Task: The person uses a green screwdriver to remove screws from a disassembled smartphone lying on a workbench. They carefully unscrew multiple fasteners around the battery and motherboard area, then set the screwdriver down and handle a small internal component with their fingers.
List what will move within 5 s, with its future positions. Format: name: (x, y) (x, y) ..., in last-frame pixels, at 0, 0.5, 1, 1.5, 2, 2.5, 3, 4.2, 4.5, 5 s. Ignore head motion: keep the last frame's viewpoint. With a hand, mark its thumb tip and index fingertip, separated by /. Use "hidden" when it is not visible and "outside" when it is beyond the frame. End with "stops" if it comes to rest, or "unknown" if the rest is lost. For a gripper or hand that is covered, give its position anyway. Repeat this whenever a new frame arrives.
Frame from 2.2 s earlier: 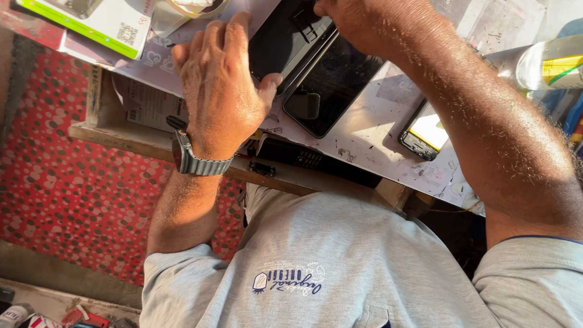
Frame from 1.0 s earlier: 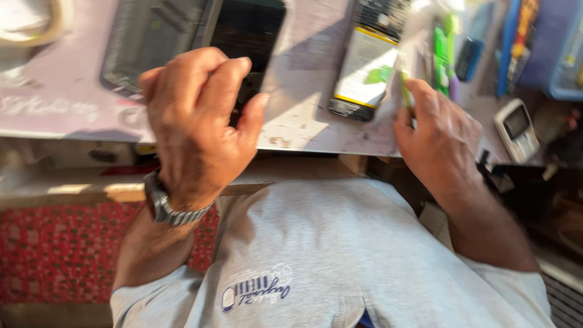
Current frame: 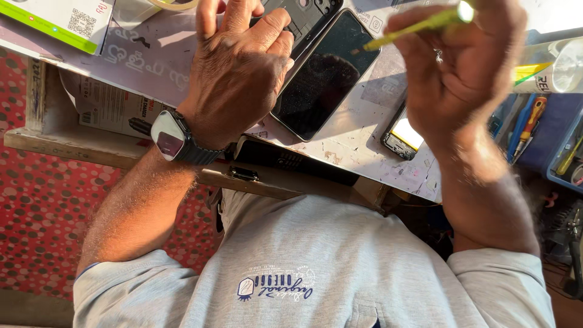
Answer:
green precision screwdriver: (421, 26) (336, 12) (336, 12) (359, 10) (426, 46) (513, 161) (515, 166) (481, 181) (478, 175) (474, 170)
dark phone back cover: (301, 20) (291, 28) (298, 22) (315, 15) (282, 41) stops
left hand: (285, 61)/(281, 43) (271, 57)/(273, 35) (283, 48)/(281, 31) (307, 48)/(304, 30) (339, 62)/(331, 67) (411, 131)/(403, 129) (432, 150)/(421, 139) (378, 156)/(402, 140) stops
right hand: (411, 48)/(454, 4) (351, 6)/(364, 5) (352, 8)/(362, 1) (371, 13)/outside (407, 61)/(476, 13) (502, 166)/outside (503, 176)/(582, 164) (464, 186)/(515, 173) (463, 181)/(510, 166) (457, 176)/(500, 162)

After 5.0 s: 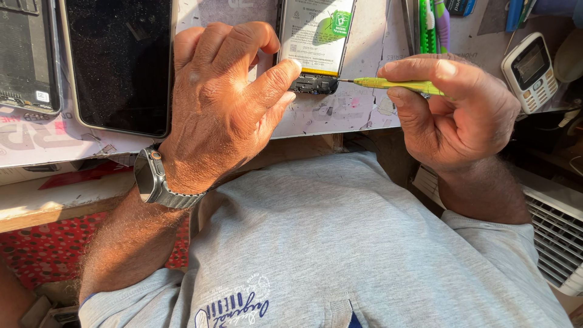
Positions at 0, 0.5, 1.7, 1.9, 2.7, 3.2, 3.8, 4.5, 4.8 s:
green precision screwdriver: (406, 85) (377, 82) (382, 84) (379, 82) (377, 98) outside outside outside outside
left hand: (285, 102)/(293, 72) (287, 101)/(295, 73) (290, 100)/(299, 71) (291, 99)/(301, 70) (294, 99)/(287, 88) (295, 130)/(293, 117) (290, 128)/(281, 128) (179, 28)/(147, 8) (215, 2)/outside
right hand: (392, 98)/(434, 61) (375, 97)/(394, 67) (381, 105)/(398, 71) (382, 101)/(397, 68) (378, 101)/(397, 73) outside outside unknown

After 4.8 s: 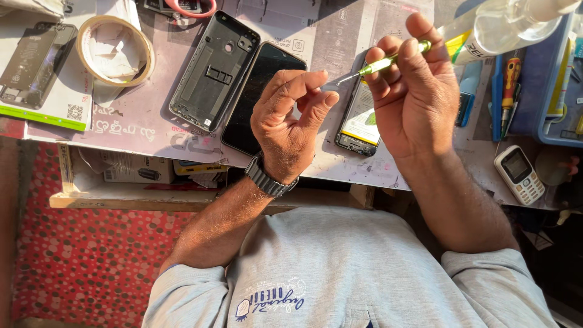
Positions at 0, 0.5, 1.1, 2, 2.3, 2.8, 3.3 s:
green precision screwdriver: (384, 63) (384, 68) (431, 112) (432, 139) (433, 140) (435, 137) (432, 141)
left hand: (336, 97)/(324, 76) (347, 99)/(341, 83) (350, 112)/(345, 109) (363, 131)/(355, 127) (363, 133)/(354, 129) (366, 137)/(354, 131) (367, 141)/(356, 133)
right hand: (416, 43)/(416, 21) (410, 56)/(409, 32) (450, 111)/(482, 80) (433, 151)/(480, 126) (437, 152)/(486, 124) (438, 147)/(484, 115) (433, 153)/(479, 122)

